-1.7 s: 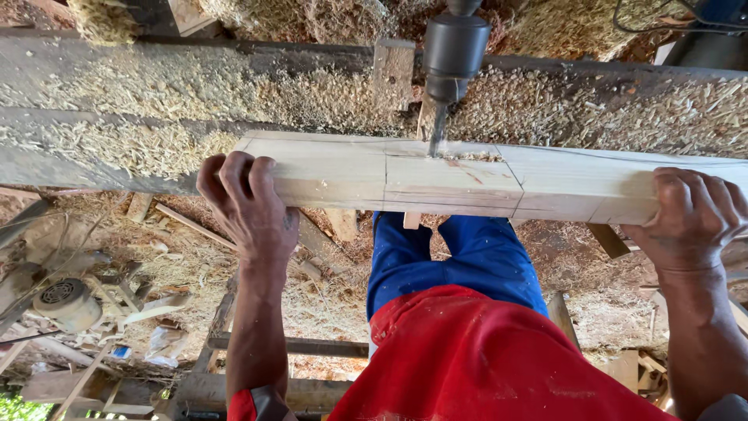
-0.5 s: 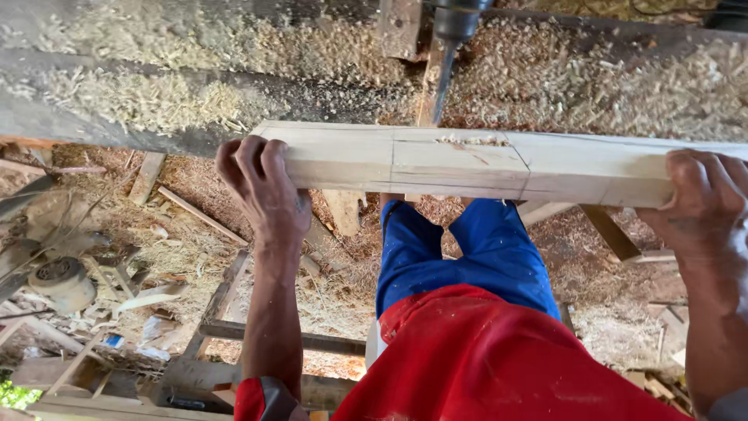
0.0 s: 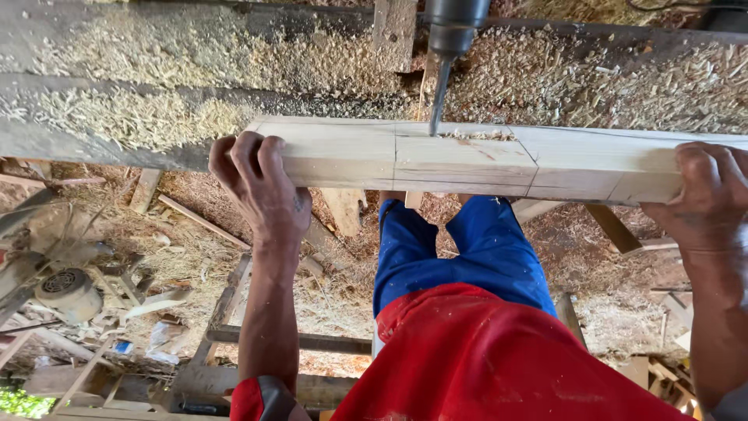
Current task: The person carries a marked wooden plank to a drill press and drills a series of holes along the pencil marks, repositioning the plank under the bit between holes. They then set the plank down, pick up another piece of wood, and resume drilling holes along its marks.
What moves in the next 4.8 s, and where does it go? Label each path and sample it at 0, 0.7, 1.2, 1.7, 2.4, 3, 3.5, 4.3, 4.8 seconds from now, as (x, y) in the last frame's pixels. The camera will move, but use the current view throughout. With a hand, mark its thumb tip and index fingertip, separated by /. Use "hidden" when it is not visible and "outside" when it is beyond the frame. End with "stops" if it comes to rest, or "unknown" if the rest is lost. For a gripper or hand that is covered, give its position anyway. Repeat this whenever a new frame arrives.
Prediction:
pale pencil-marked wooden plank: (517, 161) (515, 168) (519, 164) (521, 158) (524, 150) (518, 176) (532, 162) (525, 172) (524, 171)
left hand: (294, 163)/(275, 138) (289, 167)/(277, 146) (291, 169)/(275, 141) (297, 169)/(274, 125) (294, 159)/(269, 112) (315, 199)/(288, 167) (299, 159)/(284, 137) (283, 154)/(284, 146) (302, 170)/(284, 146)
right hand: (646, 178)/(680, 165) (641, 185)/(680, 172) (646, 186)/(682, 175) (642, 180)/(685, 167) (651, 177)/(686, 159) (641, 187)/(677, 179) (656, 189)/(692, 167) (648, 201)/(682, 180) (642, 198)/(681, 180)

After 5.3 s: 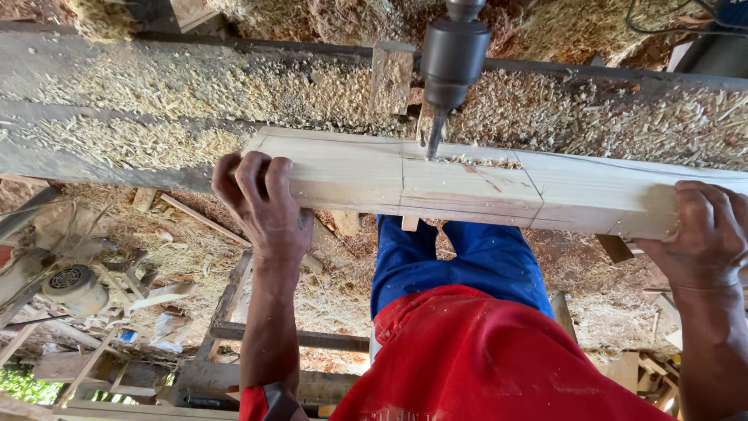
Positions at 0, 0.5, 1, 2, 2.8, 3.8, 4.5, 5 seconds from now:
left hand: (285, 164)/(283, 157) (301, 180)/(280, 144) (315, 207)/(295, 184) (311, 192)/(296, 174) (310, 192)/(296, 177) (298, 175)/(293, 166) (295, 168)/(288, 146) (318, 207)/(297, 180)
right hand: (636, 217)/(679, 206) (647, 210)/(683, 194) (645, 215)/(673, 202) (649, 219)/(680, 206) (640, 225)/(680, 206) (645, 219)/(682, 199) (652, 219)/(688, 196) (639, 210)/(673, 204)

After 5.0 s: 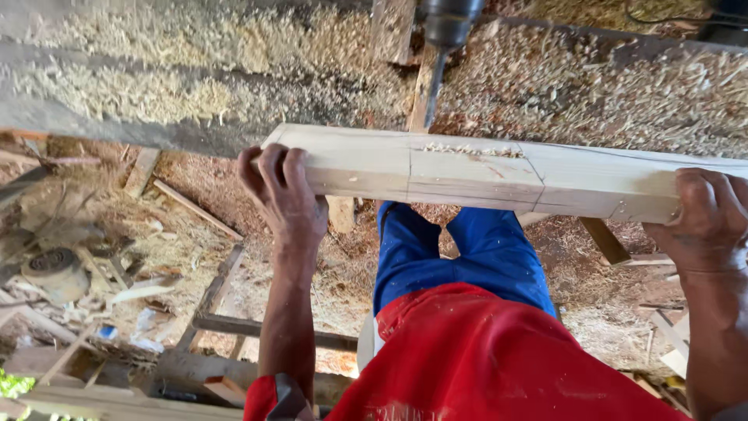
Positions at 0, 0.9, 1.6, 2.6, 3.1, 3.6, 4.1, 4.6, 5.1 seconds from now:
pale pencil-marked wooden plank: (525, 178) (535, 171) (534, 175) (532, 169) (532, 165) (534, 150) (536, 160) (540, 168) (541, 174)
left hand: (316, 180)/(296, 144) (307, 155)/(299, 138) (309, 165)/(299, 143) (298, 145)/(294, 137) (297, 134)/(289, 123) (302, 150)/(280, 107) (308, 151)/(292, 126) (311, 159)/(300, 140) (304, 146)/(301, 148)
right hand: (643, 194)/(679, 184) (653, 211)/(689, 183) (653, 217)/(689, 194) (651, 223)/(691, 185) (648, 215)/(688, 177) (654, 191)/(687, 164) (660, 194)/(694, 167) (657, 198)/(684, 184) (656, 214)/(688, 189)

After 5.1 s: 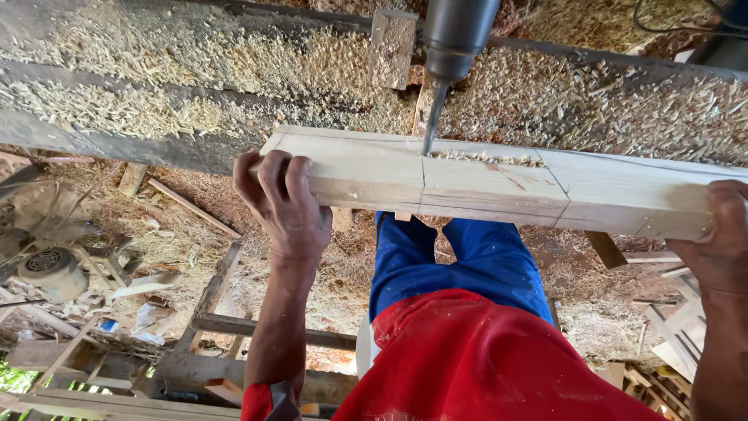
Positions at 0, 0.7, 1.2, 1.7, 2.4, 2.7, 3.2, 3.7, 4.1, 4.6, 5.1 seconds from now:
pale pencil-marked wooden plank: (548, 188) (540, 189) (543, 180) (546, 177) (552, 178) (552, 178) (559, 169) (542, 177) (547, 180) (549, 158) (552, 155)
left hand: (304, 157)/(302, 161) (304, 175)/(295, 164) (310, 188)/(296, 164) (318, 189)/(300, 165) (312, 165)/(302, 161) (306, 147)/(300, 154) (296, 137)/(302, 135) (311, 169)/(294, 148) (312, 157)/(295, 141) (300, 142)/(288, 112) (303, 138)/(286, 99)
right hand: (662, 225)/(696, 202) (655, 235)/(684, 202) (660, 216)/(684, 188) (668, 213)/(696, 185) (678, 218)/(722, 191) (674, 225)/(718, 195) (676, 219)/(701, 191) (666, 205)/(703, 174) (662, 195)/(696, 180) (659, 187)/(702, 177) (653, 196)/(699, 176)

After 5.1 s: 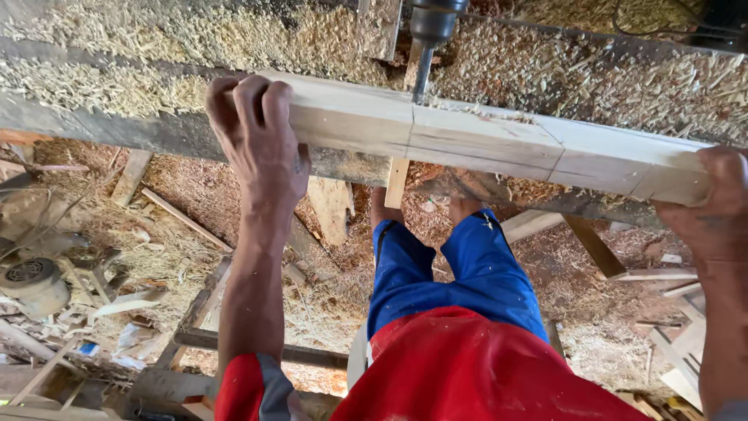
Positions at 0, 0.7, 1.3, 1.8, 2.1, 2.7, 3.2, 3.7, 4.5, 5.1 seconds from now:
pale pencil-marked wooden plank: (542, 147) (527, 151) (516, 169) (525, 146) (514, 147) (515, 160) (504, 152) (498, 148) (480, 147) (478, 138)
left hand: (299, 133)/(282, 88) (289, 147)/(265, 89) (286, 146)/(270, 100) (286, 143)/(264, 93) (285, 130)/(269, 83) (289, 151)/(266, 98) (278, 146)/(255, 89) (276, 153)/(246, 98) (258, 151)/(227, 97) (248, 143)/(224, 85)
right hand: (646, 194)/(690, 173) (644, 192)/(675, 186) (638, 190)/(672, 189) (642, 180)/(678, 173) (647, 179)/(676, 175) (641, 180)/(669, 174) (634, 179)/(663, 177) (627, 176)/(658, 176) (608, 172)/(643, 171) (606, 170)/(637, 167)

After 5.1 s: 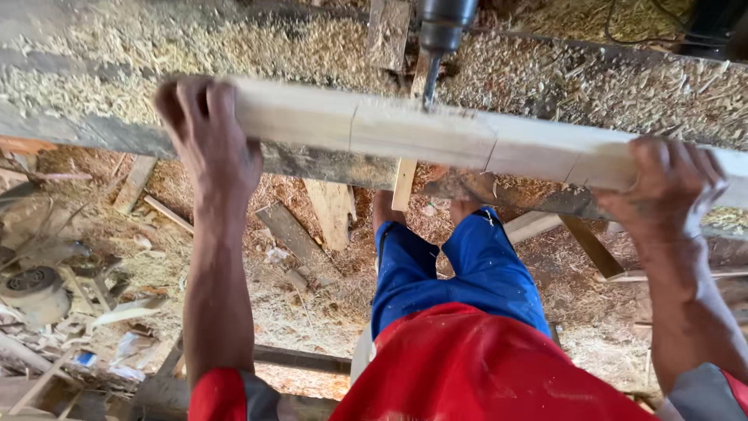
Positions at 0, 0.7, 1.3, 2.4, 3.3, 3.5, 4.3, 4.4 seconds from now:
pale pencil-marked wooden plank: (478, 141) (462, 148) (468, 146) (448, 143) (435, 161) (442, 144) (427, 136) (429, 140)
left hand: (254, 149)/(233, 93) (241, 153)/(215, 96) (245, 154)/(221, 102) (226, 151)/(197, 98) (221, 156)/(196, 104) (219, 149)/(192, 99) (204, 137)/(177, 86) (209, 143)/(178, 93)
right hand: (602, 171)/(633, 168) (594, 182)/(617, 169) (595, 170)/(623, 168) (587, 179)/(606, 165) (571, 172)/(589, 170) (577, 171)/(599, 165) (575, 159)/(592, 158) (569, 175)/(588, 160)

